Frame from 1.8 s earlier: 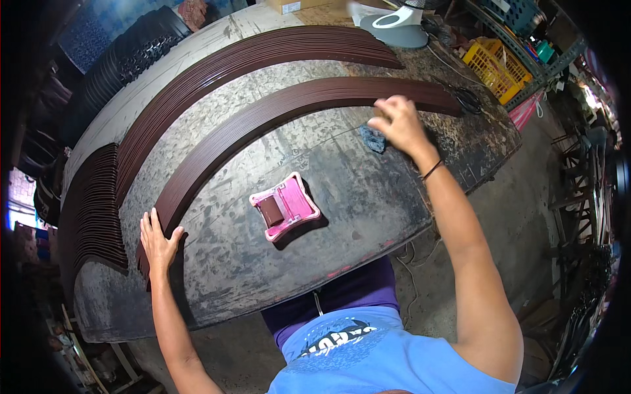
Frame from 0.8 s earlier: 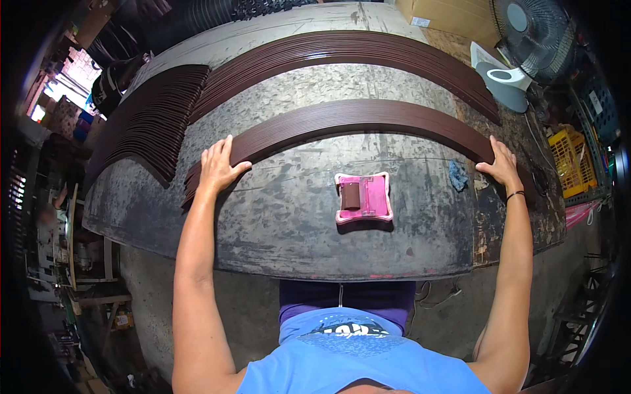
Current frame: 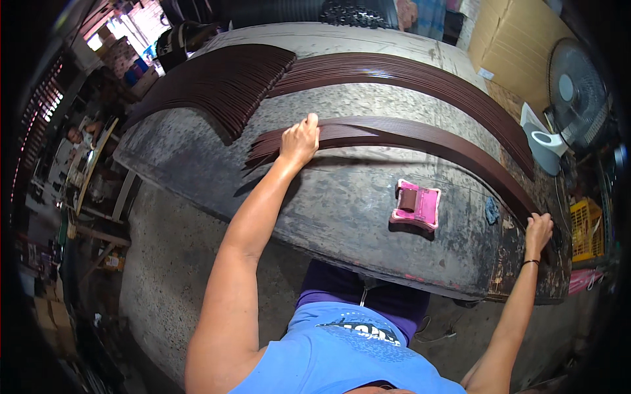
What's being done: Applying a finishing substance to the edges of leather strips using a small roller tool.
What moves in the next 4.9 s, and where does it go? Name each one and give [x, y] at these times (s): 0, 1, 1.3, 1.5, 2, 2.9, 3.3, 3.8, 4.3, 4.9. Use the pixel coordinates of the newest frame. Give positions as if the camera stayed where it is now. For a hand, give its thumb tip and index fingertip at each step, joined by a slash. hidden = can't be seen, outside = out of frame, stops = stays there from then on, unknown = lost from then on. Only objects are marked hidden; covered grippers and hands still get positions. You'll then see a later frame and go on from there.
single brown leather belt strip: [434, 141] [508, 233] [523, 260] [537, 291] [493, 272] [496, 275] [495, 277] [520, 235] stops
left hand: [318, 130]/[313, 125] [365, 287]/[362, 283] [379, 282]/[375, 277] [384, 254]/[390, 243] [400, 224]/[405, 212] [430, 233]/[432, 207] [423, 219]/[423, 200] [414, 194]/[413, 188] stops

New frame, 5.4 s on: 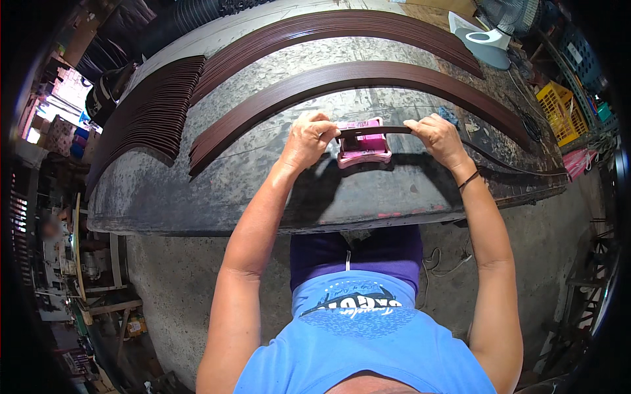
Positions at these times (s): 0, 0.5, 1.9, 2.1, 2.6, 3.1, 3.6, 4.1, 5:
single brown leather belt strip: [473, 148] [451, 149] [426, 144] [400, 139] [342, 134] [278, 143] [228, 168] [203, 187] [177, 194]
left hand: [337, 133]/[335, 129] [305, 137]/[301, 134] [268, 142]/[262, 140] [242, 147]/[237, 145] [183, 161]/[180, 159] [136, 188]/[132, 187] [106, 230]/[102, 232] [89, 267]/[87, 270] [68, 292]/[68, 297]
right hand: [419, 133]/[407, 124] [385, 134]/[373, 126] [368, 136]/[356, 124] [370, 137]/[358, 123] [375, 135]/[360, 123] [379, 134]/[362, 121] [383, 130]/[367, 119] [354, 122]/[353, 120] [320, 128]/[324, 125]

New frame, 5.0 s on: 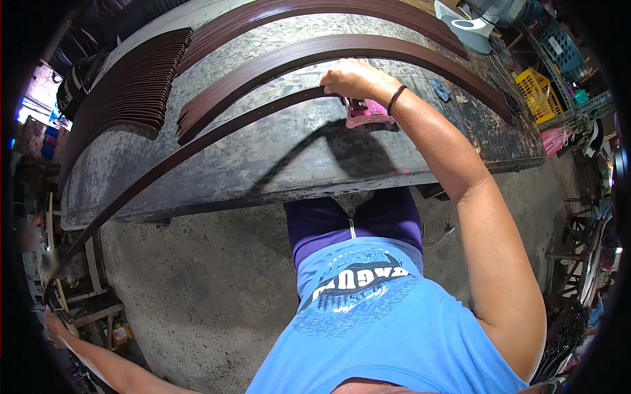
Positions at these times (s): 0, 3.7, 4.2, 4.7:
single brown leather belt strip: [163, 167] [493, 110] [472, 103] [447, 97]
left hand: [49, 304]/[50, 309] [341, 94]/[334, 92] [303, 102]/[298, 99] [253, 117]/[247, 117]

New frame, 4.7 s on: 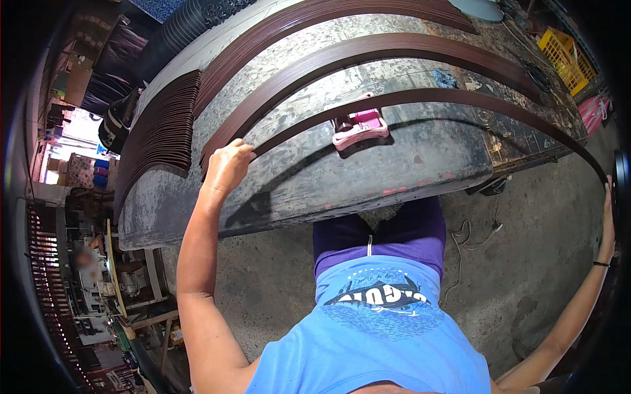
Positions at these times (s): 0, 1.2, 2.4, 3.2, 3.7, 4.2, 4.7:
single brown leather belt strip: [439, 95] [328, 110] [218, 191] [187, 205] [179, 203] [221, 106] [281, 87]
left hand: [253, 154]/[248, 155] [182, 230]/[179, 228] [135, 308]/[132, 308] [101, 338]/[98, 338] unknown
right hand: [606, 186]/[608, 179] [530, 132]/[524, 120] [369, 99]/[364, 93] [316, 114]/[309, 109] [311, 116]/[304, 111] [475, 10]/outside unknown

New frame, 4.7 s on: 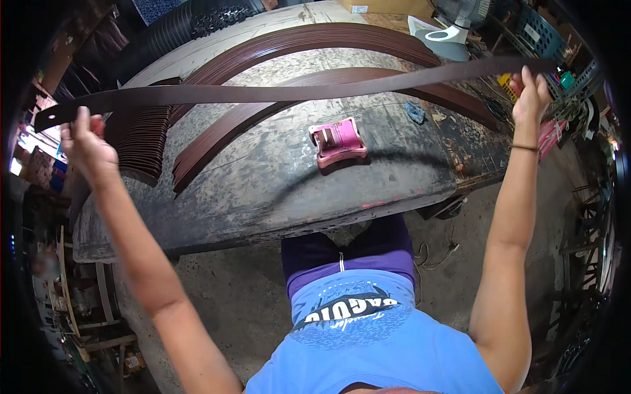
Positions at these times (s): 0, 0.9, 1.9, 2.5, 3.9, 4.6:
single brown leather belt strip: [296, 94] [306, 109] [341, 112] [347, 110] [324, 107] [353, 107]
left hand: [82, 109]/[77, 117] [201, 221]/[200, 219] [227, 166]/[217, 158] [220, 168]/[220, 177] [419, 192]/[417, 200] [476, 176]/[474, 182]
right hand: [524, 68]/[527, 68] [460, 186]/[456, 188] [235, 184]/[198, 156] [261, 221]/[226, 216] [482, 189]/[501, 182] [481, 205]/[507, 191]

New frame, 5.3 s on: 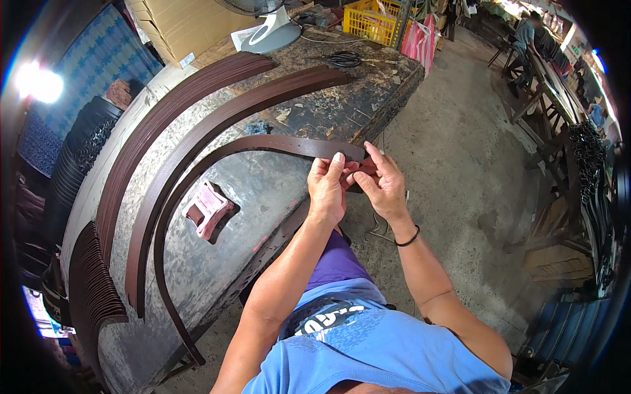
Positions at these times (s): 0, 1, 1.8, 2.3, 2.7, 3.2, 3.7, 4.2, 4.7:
single brown leather belt strip: [185, 183] [167, 197] [177, 190] [184, 184] stops
left hand: [339, 154]/[340, 156] [334, 164]/[340, 166] [337, 164]/[332, 167] [347, 170]/[337, 170] [348, 170]/[337, 172] [341, 167]/[340, 168] [343, 168]/[342, 175] stops
right hand: [359, 174]/[366, 145] [325, 141]/[323, 129] [343, 136]/[342, 126] [346, 133]/[356, 126] [326, 153]/[321, 114] [362, 101]/[366, 92] [342, 170]/[338, 145] [334, 171]/[331, 151] [335, 170]/[329, 153]

